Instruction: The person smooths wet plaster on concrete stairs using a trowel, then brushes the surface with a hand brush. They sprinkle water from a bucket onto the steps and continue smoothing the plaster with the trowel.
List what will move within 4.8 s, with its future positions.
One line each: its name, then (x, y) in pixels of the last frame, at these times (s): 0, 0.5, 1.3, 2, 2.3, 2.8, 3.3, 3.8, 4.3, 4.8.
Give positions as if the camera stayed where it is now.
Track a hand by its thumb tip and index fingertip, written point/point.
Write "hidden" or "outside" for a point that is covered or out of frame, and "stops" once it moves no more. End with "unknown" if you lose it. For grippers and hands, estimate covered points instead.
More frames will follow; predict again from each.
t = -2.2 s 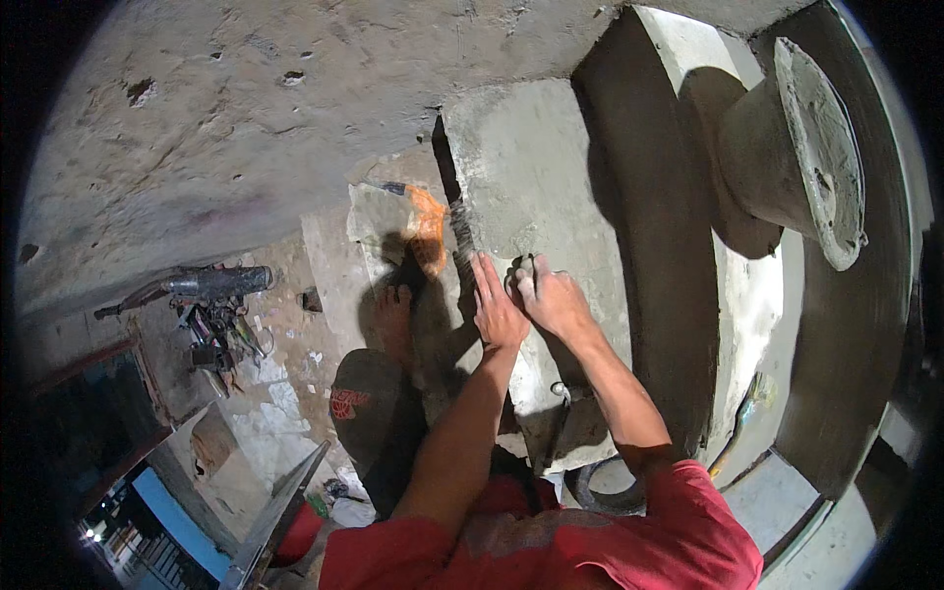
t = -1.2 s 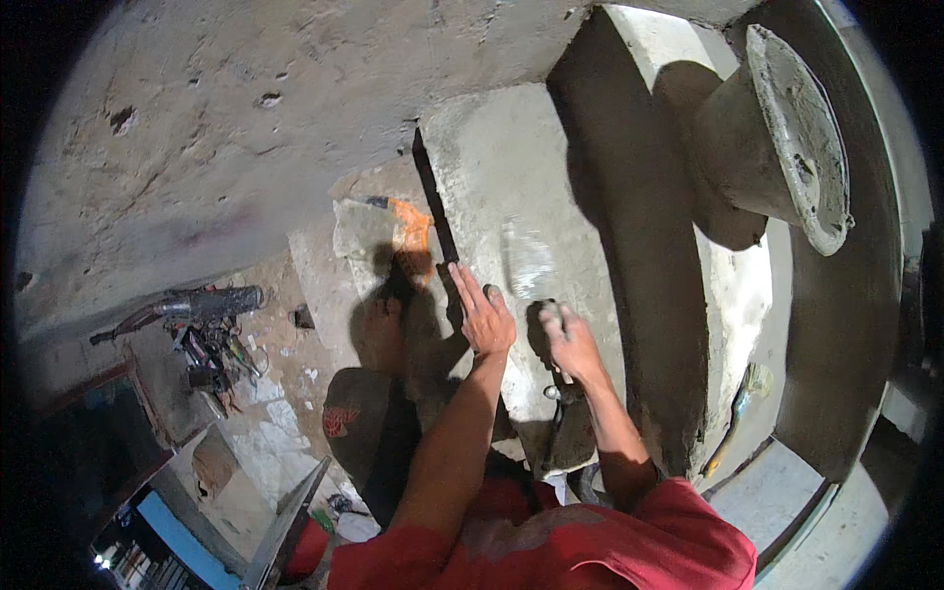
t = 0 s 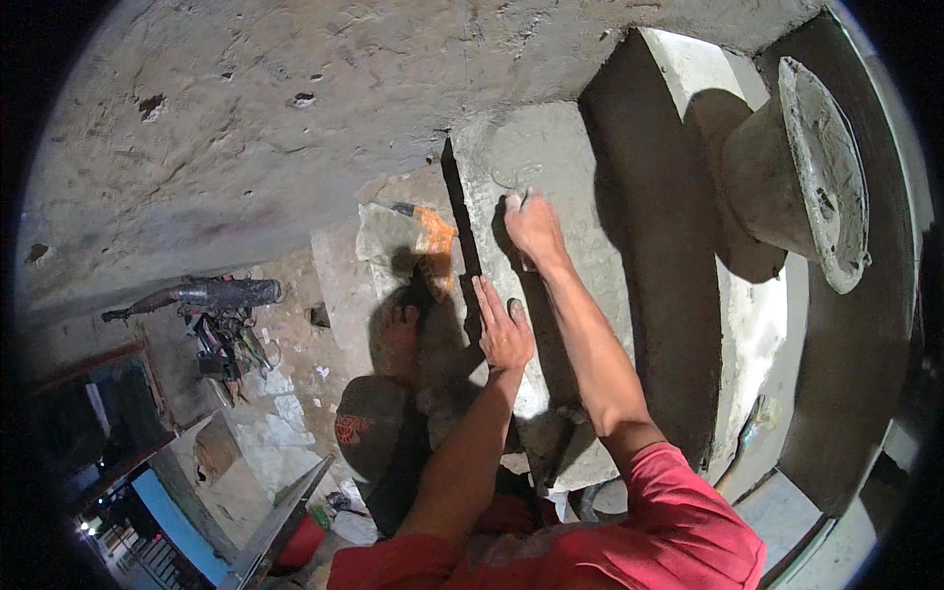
steel trowel: (519, 171) (507, 173) (535, 163) (556, 165) (529, 168) (547, 169) (548, 255) (554, 297) (588, 326) (584, 355)
right hand: (522, 192)/(532, 199) (504, 192)/(517, 204) (532, 185)/(545, 199) (553, 176)/(563, 188) (528, 194)/(540, 203) (533, 201)/(543, 209) (553, 290)/(562, 279) (567, 337)/(575, 329) (587, 370)/(599, 363) (583, 399)/(593, 394)

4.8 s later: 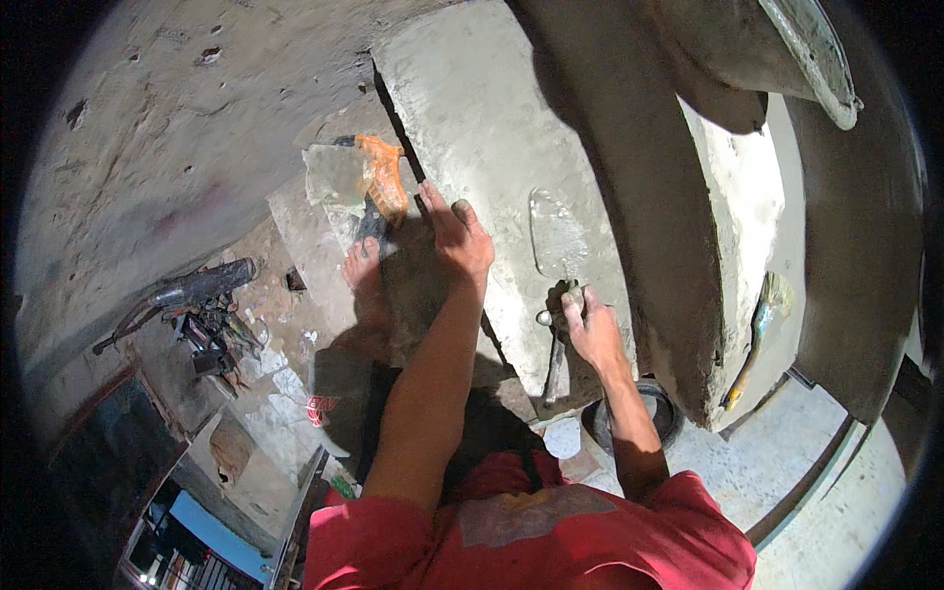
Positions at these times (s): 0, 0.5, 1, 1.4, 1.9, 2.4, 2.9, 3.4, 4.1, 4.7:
steel trowel: (561, 254) (516, 298) (518, 284) (523, 277) (512, 250) (512, 231) (510, 211) (601, 348) (570, 386) (540, 345)
metal hammer: (555, 354) (555, 354) (555, 354) (555, 354) (555, 354) (555, 354) (557, 351) (560, 349) (514, 230) (500, 236)
left hand: (464, 203)/(425, 187) (459, 199)/(426, 183) (458, 198)/(426, 180) (459, 203)/(427, 184) (457, 203)/(427, 187) (454, 207)/(429, 186) (443, 232)/(433, 221) (569, 363)/(547, 343) (511, 253)/(491, 218) (509, 325)/(498, 280)
right hand: (567, 302)/(579, 297) (501, 341)/(507, 338) (501, 319)/(509, 317) (507, 308)/(513, 315) (500, 295)/(513, 291) (512, 271)/(524, 269) (506, 254)/(523, 246) (585, 386)/(600, 373) (564, 422)/(574, 413) (553, 365)/(565, 365)

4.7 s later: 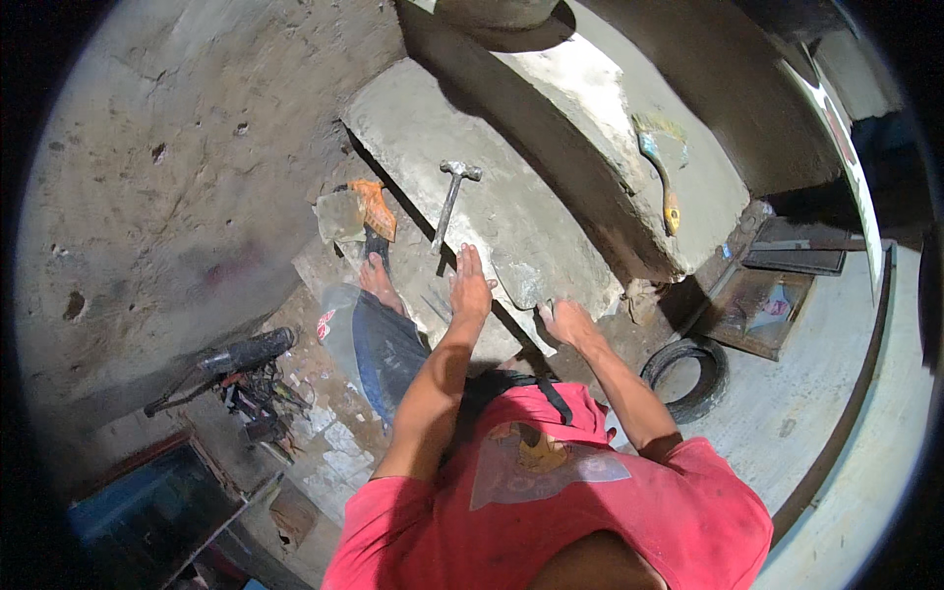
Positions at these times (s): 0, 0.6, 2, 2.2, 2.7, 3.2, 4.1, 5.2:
steel trowel: (524, 289) (492, 241) (540, 251) (540, 243) (563, 286) (586, 274) (561, 260) (575, 296)
right hand: (539, 301)/(555, 305) (517, 267)/(532, 274) (552, 265)/(562, 266) (554, 253)/(567, 266) (576, 299)/(588, 304) (595, 295)/(606, 304) (569, 281)/(579, 292) (567, 310)/(561, 324)

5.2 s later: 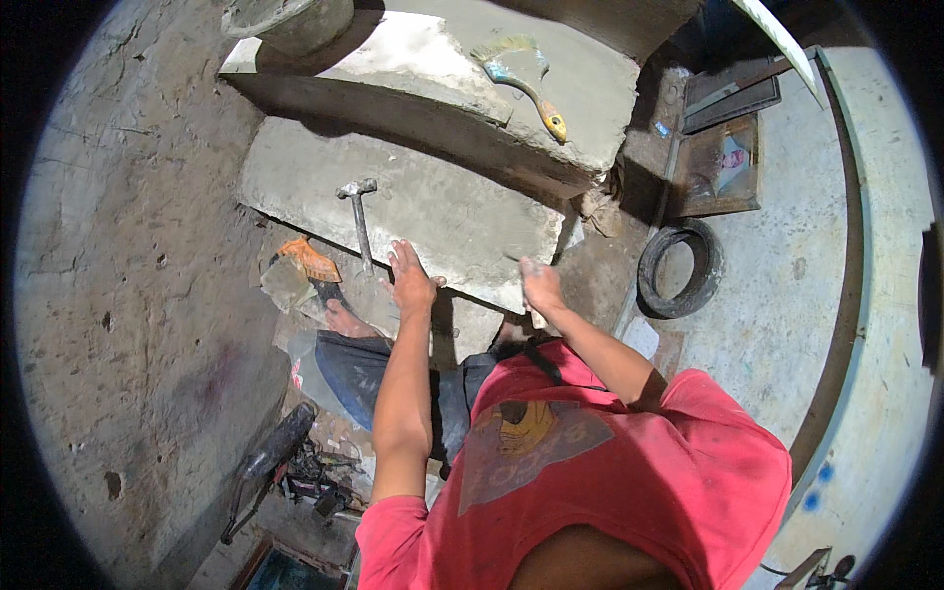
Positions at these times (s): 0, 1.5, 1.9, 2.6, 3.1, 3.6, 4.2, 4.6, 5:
steel trowel: (522, 245) (516, 267) (594, 245) (518, 244) (533, 223) (483, 248) (424, 251) (413, 253) (452, 241)
right hand: (520, 261)/(525, 277) (523, 290)/(537, 290) (596, 272)/(610, 269) (511, 264)/(523, 265) (535, 257)/(545, 254) (481, 277)/(495, 275) (437, 283)/(451, 279) (429, 277)/(441, 276) (449, 269)/(465, 272)

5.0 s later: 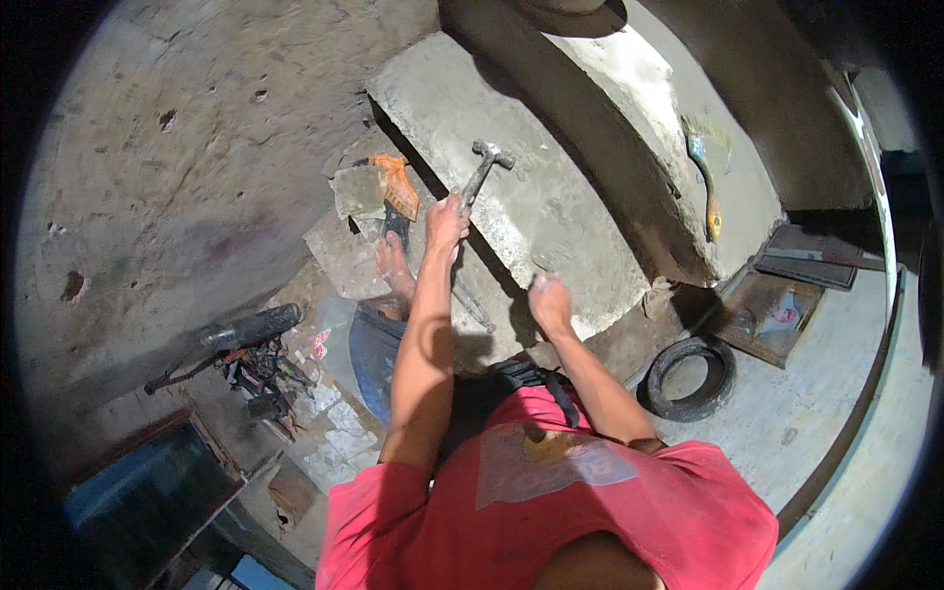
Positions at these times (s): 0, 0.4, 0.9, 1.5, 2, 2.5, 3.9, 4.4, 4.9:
steel trowel: (549, 251) (559, 205) (565, 179) (482, 154) (436, 152) (430, 102) (387, 151) (541, 223) (468, 267)
metal hammer: (476, 180) (410, 252) (456, 268) (454, 263) (454, 263) hidden hidden hidden hidden
left hand: (457, 192)/(465, 205) (405, 253)/(401, 248) (467, 269)/(464, 273) (467, 201)/(448, 198) (481, 207)/(460, 200) (470, 205)/(451, 201) (472, 212)/(450, 207) (461, 205)/(447, 204) (413, 220)/(410, 220)
right hand: (533, 274)/(541, 284) (539, 224)/(546, 234) (555, 197)/(565, 210) (480, 168)/(496, 180) (439, 165)/(454, 174) (427, 112)/(443, 120) (399, 147)/(410, 151) (541, 248)/(556, 248) (494, 285)/(507, 274)

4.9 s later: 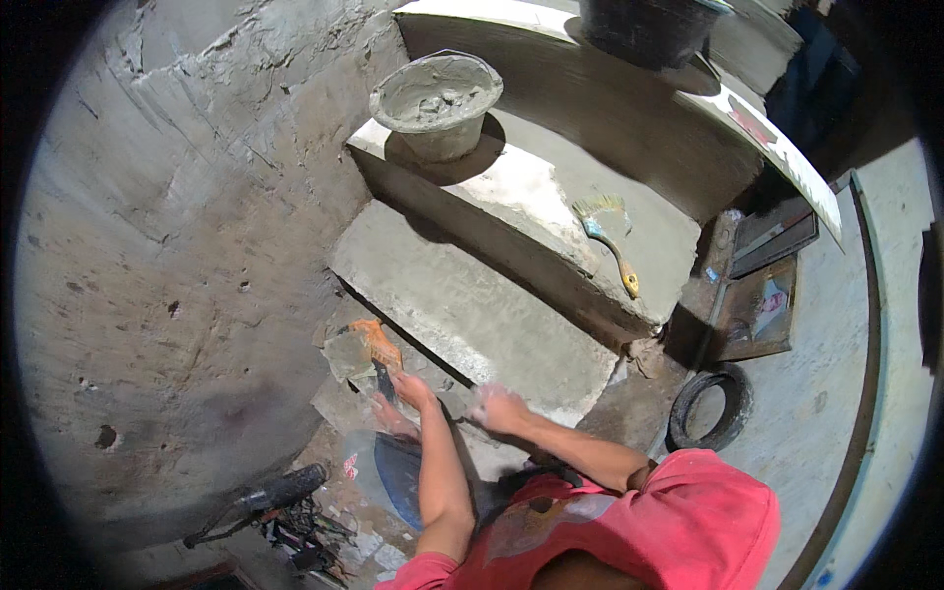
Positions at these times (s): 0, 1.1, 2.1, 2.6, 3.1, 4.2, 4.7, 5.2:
hand brush with yellow and blue handle: (609, 245) (637, 246) (410, 221) (375, 217) (359, 211) (336, 252) (367, 266) (385, 286)
left hand: (397, 371)/(396, 371) (471, 365)/(447, 354) (462, 360)/(449, 364) (465, 360)/(453, 367) (461, 353)/(443, 361) (416, 301)/(387, 303) (416, 306)/(385, 313) (401, 310)/(377, 320)
right hand: (478, 407)/(488, 394) (664, 249)/(667, 249) (406, 227)/(414, 216) (372, 220)/(377, 208) (363, 222)/(364, 213) (339, 260)/(341, 255) (369, 273)/(367, 261) (380, 290)/(388, 283)

